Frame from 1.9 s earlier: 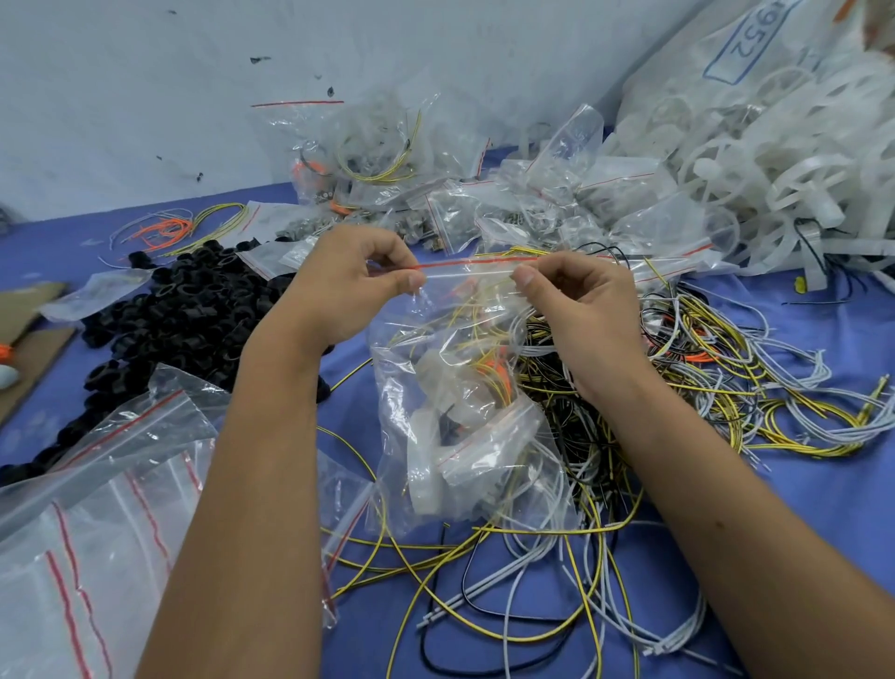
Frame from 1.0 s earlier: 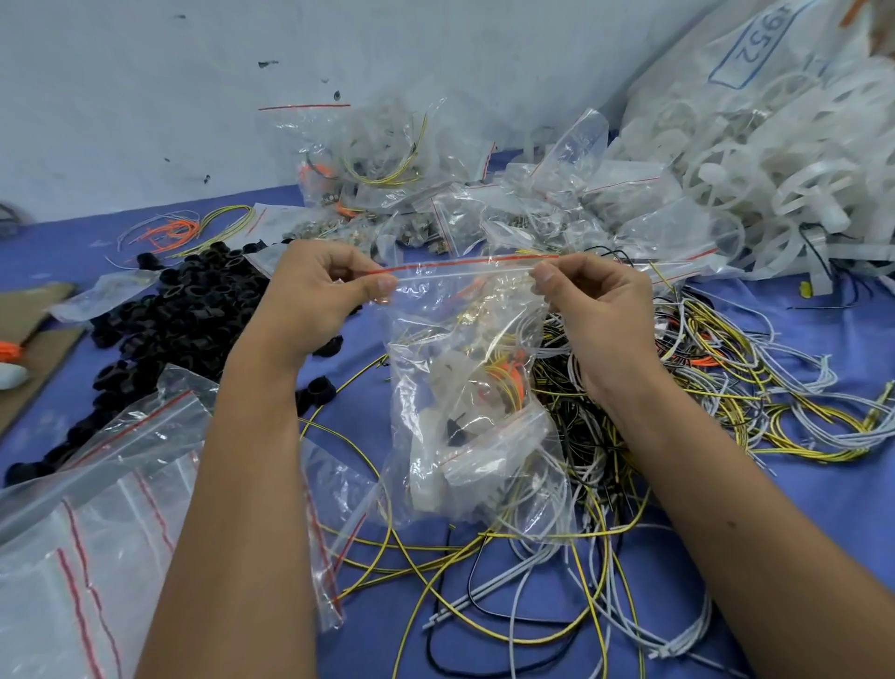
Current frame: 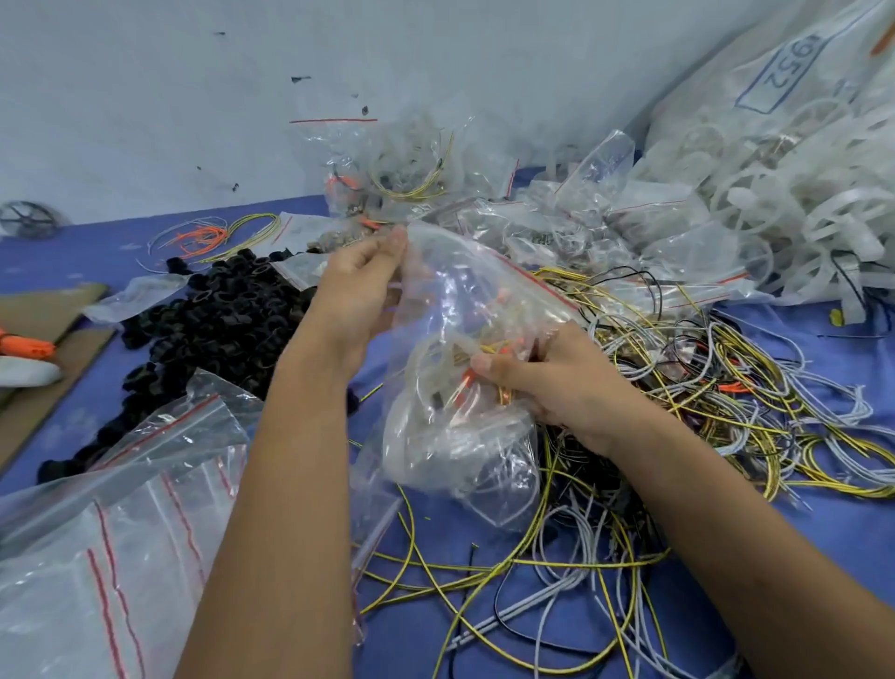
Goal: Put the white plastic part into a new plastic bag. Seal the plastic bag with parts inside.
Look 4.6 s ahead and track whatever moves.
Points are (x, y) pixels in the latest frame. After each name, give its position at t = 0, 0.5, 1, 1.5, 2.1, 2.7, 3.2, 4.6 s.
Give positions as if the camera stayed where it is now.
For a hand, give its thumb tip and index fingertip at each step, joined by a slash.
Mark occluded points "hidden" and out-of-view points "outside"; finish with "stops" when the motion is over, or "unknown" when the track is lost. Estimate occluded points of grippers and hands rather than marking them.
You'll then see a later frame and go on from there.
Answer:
clear zip bag filled with white wheels and wires: (464, 378) (438, 92) (328, 238) stops
clear zip bag: hidden hidden hidden (276, 571) (315, 450) (369, 442) (414, 451) (459, 376)
left hand: (400, 230)/(421, 264) (368, 242)/(401, 280) (481, 295)/(473, 315) (303, 256)/(322, 286) (334, 277)/(340, 309) (493, 325)/(472, 354) (484, 343)/(458, 376) (418, 367)/(407, 342)
right hand: (477, 364)/(490, 388) (452, 125)/(444, 130) (511, 260)/(499, 263) (239, 543)/(254, 478) (387, 368)/(375, 314) (494, 333)/(524, 319) (493, 358)/(495, 368) (539, 332)/(556, 311)

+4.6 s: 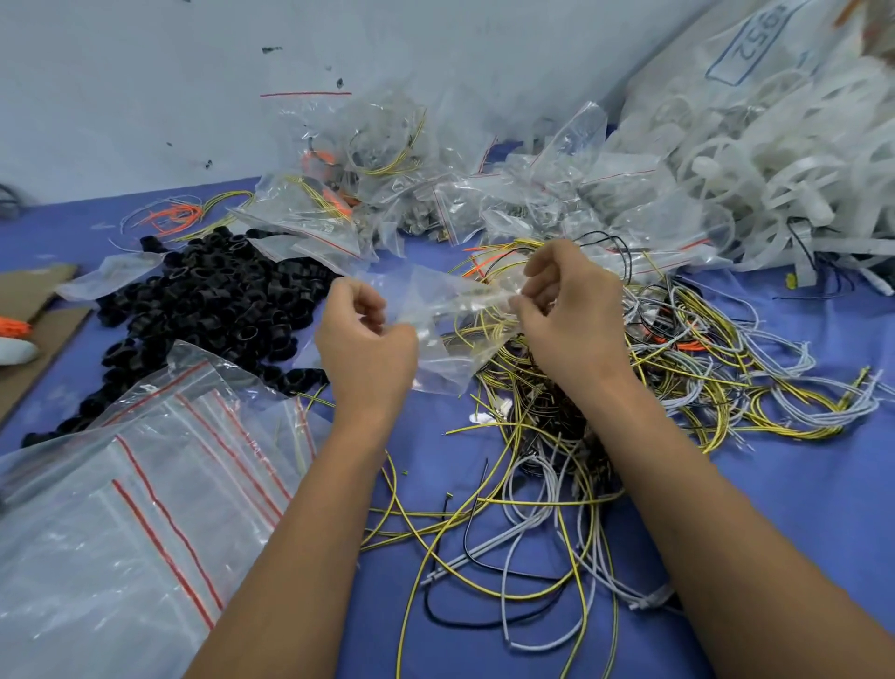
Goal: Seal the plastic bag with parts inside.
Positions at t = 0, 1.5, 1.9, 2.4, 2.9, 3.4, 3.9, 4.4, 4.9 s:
clear zip bag: (427, 329) (401, 327) (408, 328) (408, 328) (408, 328) (378, 344) (368, 363) (355, 370) (355, 370)
coil of white wire: hidden (604, 252) (534, 268) (681, 236) (562, 274) (506, 345) hidden hidden hidden
single yellow wire: hidden (600, 216) (521, 243) (493, 171) hidden hidden hidden hidden hidden
left hand: (395, 333)/(384, 309) (447, 326)/(442, 331) (484, 256)/(502, 201) (430, 213)/(454, 249) (514, 292)/(452, 285) (468, 310)/(459, 329) (466, 290)/(456, 316) (396, 291)/(398, 313) (393, 290)/(392, 313)
right hand: (511, 298)/(526, 277) (625, 225)/(627, 230) (554, 243)/(541, 266) (701, 225)/(670, 223) (583, 229)/(574, 236) (496, 313)/(502, 325) (480, 327)/(476, 319) (553, 268)/(545, 268) (486, 341)/(502, 340)

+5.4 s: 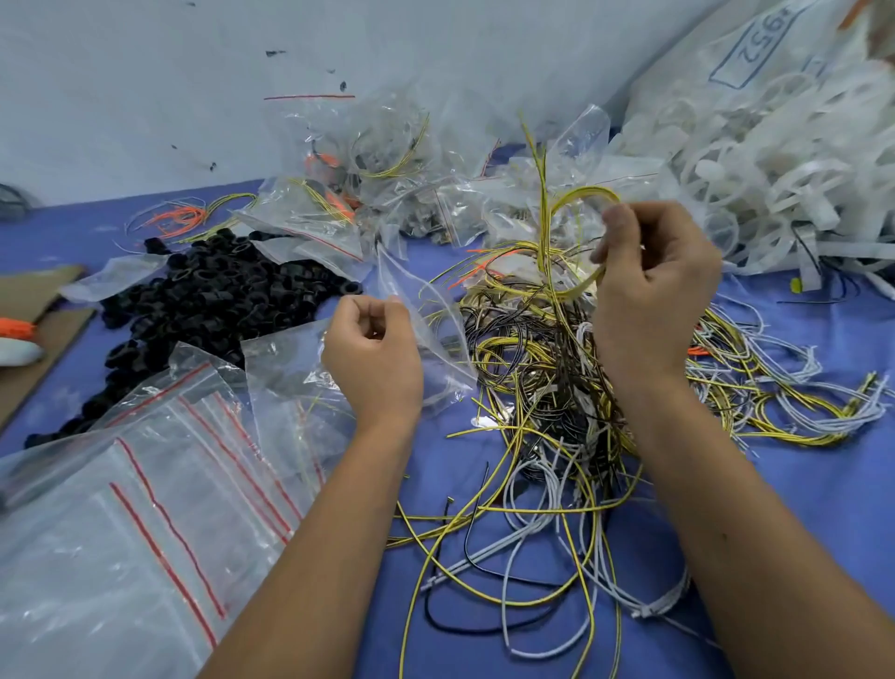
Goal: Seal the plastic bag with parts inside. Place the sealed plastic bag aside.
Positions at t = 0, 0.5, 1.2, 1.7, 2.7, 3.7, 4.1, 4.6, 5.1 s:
clear zip bag: (347, 378) (342, 377) (342, 377) (342, 377) (338, 376) (342, 375) (339, 376) (342, 372) (383, 373)
coil of yellow wire: (576, 238) (549, 254) (535, 278) (639, 202) (509, 247) (465, 280) (471, 285) (440, 299) (400, 365)
left hand: (392, 297)/(391, 319) (429, 313)/(408, 282) (451, 295)/(475, 317) (471, 301)/(477, 280) (418, 321)/(417, 312) (423, 317)/(418, 308) (420, 312)/(415, 306) (430, 310)/(429, 303) (497, 326)/(505, 326)
right hand: (618, 204)/(602, 233) (577, 223)/(556, 240) (577, 250)/(563, 269) (698, 198)/(680, 214) (545, 240)/(537, 263) (494, 284)/(497, 294) (504, 279)/(509, 296) (458, 310)/(462, 329) (486, 347)/(483, 369)

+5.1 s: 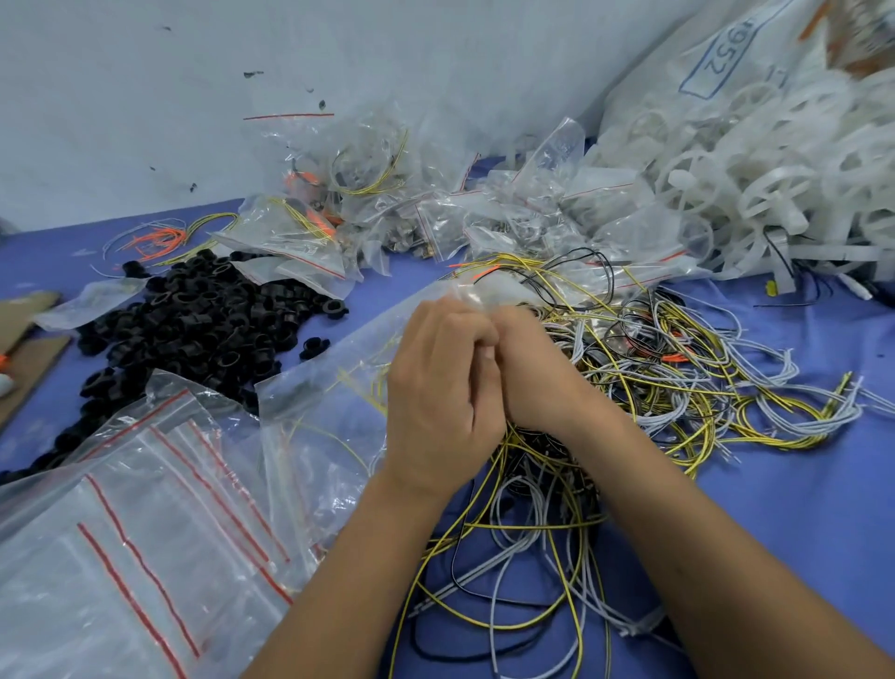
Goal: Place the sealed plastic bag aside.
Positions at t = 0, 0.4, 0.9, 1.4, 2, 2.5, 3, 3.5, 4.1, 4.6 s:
clear zip bag: (357, 399) (343, 401) (382, 413) (381, 411) (378, 410) (375, 412) (371, 413) (361, 420) (366, 412) (366, 412)
coil of yellow wire: (380, 385) (371, 385) hidden hidden hidden hidden hidden hidden (426, 385) (426, 385)
coil of orange wire: (674, 357) (674, 357) (674, 357) (663, 340) (656, 335) (665, 297) (676, 246) (560, 363) (671, 221) (746, 76)
single black wire: hidden hidden hidden hidden hidden hidden (652, 291) (647, 248) (641, 191) (686, 81)
left hand: (476, 343)/(483, 344) (448, 340)/(458, 334) (500, 353)/(509, 351) (495, 352)/(504, 352) (494, 355)/(503, 353) (490, 355)/(500, 352) (485, 354)/(496, 351) (467, 328)/(479, 312) (601, 269)/(596, 278) (588, 259)/(561, 239)
right hand: (467, 364)/(464, 387) (520, 288)/(516, 283) (694, 364)/(663, 333) (655, 336)/(660, 345) (630, 323)/(664, 348) (628, 336)/(651, 350) (650, 240)/(646, 238) (556, 381)/(546, 359) (677, 192)/(696, 178) (773, 79)/(797, 65)

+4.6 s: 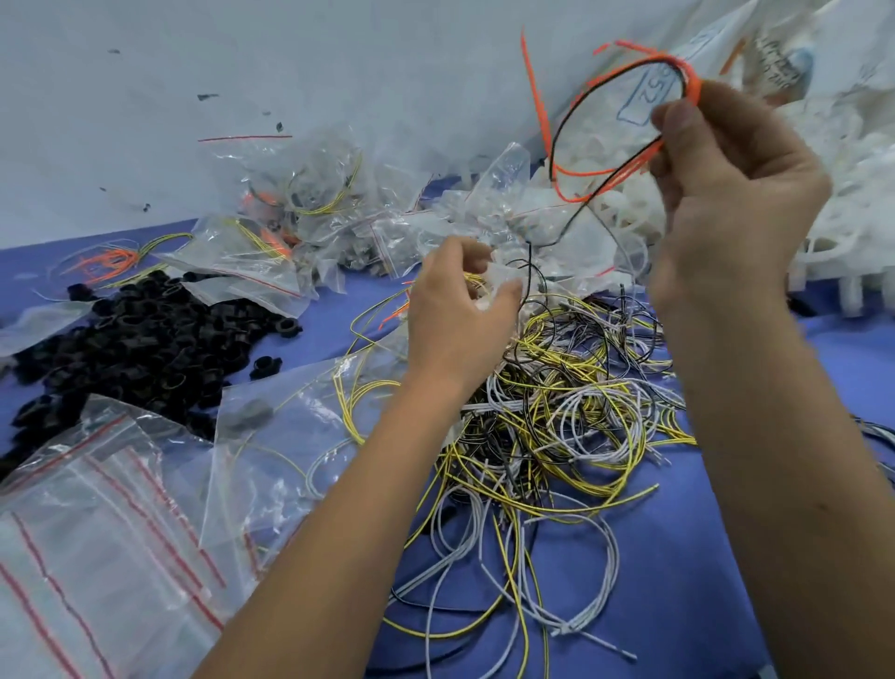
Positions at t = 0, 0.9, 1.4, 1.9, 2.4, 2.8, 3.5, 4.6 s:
clear zip bag: (315, 427) (315, 427) (315, 427) (315, 427) (315, 427) (311, 430) (284, 430) (266, 404)
coil of white wire: (330, 469) (330, 469) hidden hidden hidden hidden (313, 463) (297, 470)
coil of yellow wire: (372, 406) (372, 406) (372, 406) (372, 406) (372, 406) (392, 430) hidden (279, 411)
coil of orange wire: (615, 123) (537, 281) (558, 221) (437, 305) (425, 336) (441, 318) (415, 354) (292, 401)
single black wire: (587, 119) (484, 276) hidden hidden hidden hidden hidden hidden
left hand: (519, 278)/(496, 259) (456, 277)/(465, 293) (451, 250)/(466, 289) (408, 322)/(417, 323) (398, 329)/(413, 333) (404, 359)/(403, 360) (360, 330)/(360, 339) (392, 325)/(389, 336)
right hand: (659, 119)/(676, 108) (565, 279)/(574, 275) (584, 236)/(602, 228) (465, 298)/(469, 294) (439, 325)/(432, 310) (461, 307)/(455, 308) (431, 343)/(430, 359) (374, 368)/(362, 385)

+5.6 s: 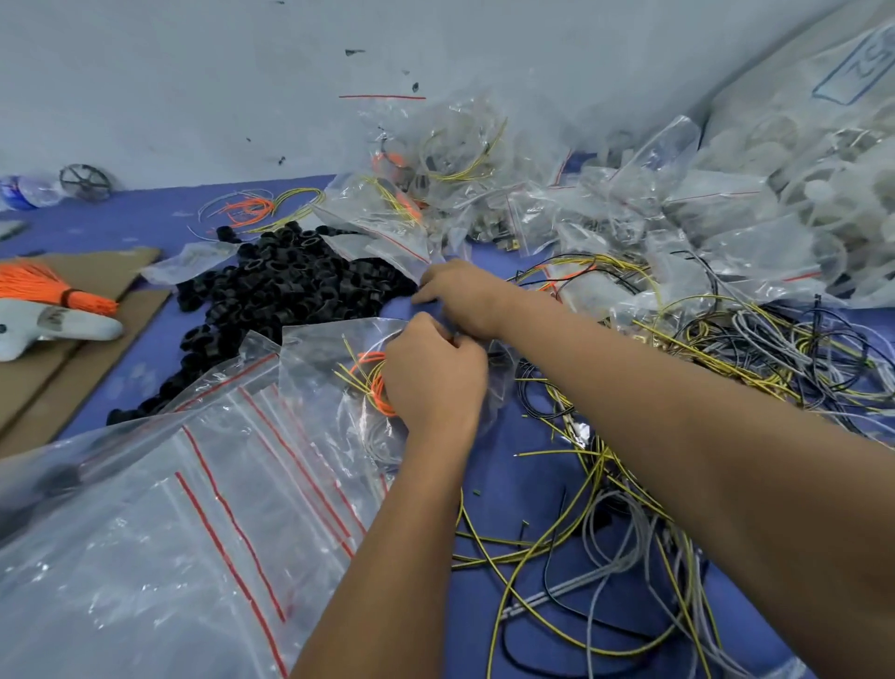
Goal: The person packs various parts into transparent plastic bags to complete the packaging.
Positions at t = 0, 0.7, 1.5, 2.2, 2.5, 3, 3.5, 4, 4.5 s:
clear zip bag: (385, 385) (419, 374) (432, 383) (432, 380) (430, 383) (434, 381) (461, 354) (483, 350) (478, 354)
coil of white wire: (387, 441) (418, 437) (430, 428) (429, 427) (432, 427) (436, 427) (446, 416) (469, 422) (467, 422)
coil of yellow wire: (371, 378) (410, 378) (419, 378) (421, 379) (424, 383) (429, 381) (457, 370) (461, 391) (458, 406)
coil of orange wire: (378, 381) (419, 377) (430, 378) (431, 376) (430, 378) (433, 377) (438, 370) (457, 388) (463, 394)
black plastic cap: hidden hidden (437, 384) (438, 385) (436, 384) (443, 384) (449, 384) (468, 400) (471, 396)
small clear packet of metal hardware: hidden hidden hidden (651, 141) (616, 248) (552, 294) (513, 318) (505, 321) (489, 354)
left hand: (453, 333)/(444, 337) (528, 307)/(526, 314) (531, 318)/(533, 331) (525, 313)/(527, 328) (510, 305)/(516, 317) (517, 296)/(519, 304) (598, 320)/(599, 324) (620, 325)/(619, 333) (587, 317)/(590, 323)
right hand: (451, 311)/(419, 302) (515, 343)/(503, 344) (571, 270)/(552, 268) (641, 185)/(640, 171) (598, 291)/(608, 257) (542, 336)/(566, 291) (564, 367)/(531, 361) (605, 281)/(522, 306) (608, 297)/(602, 329)

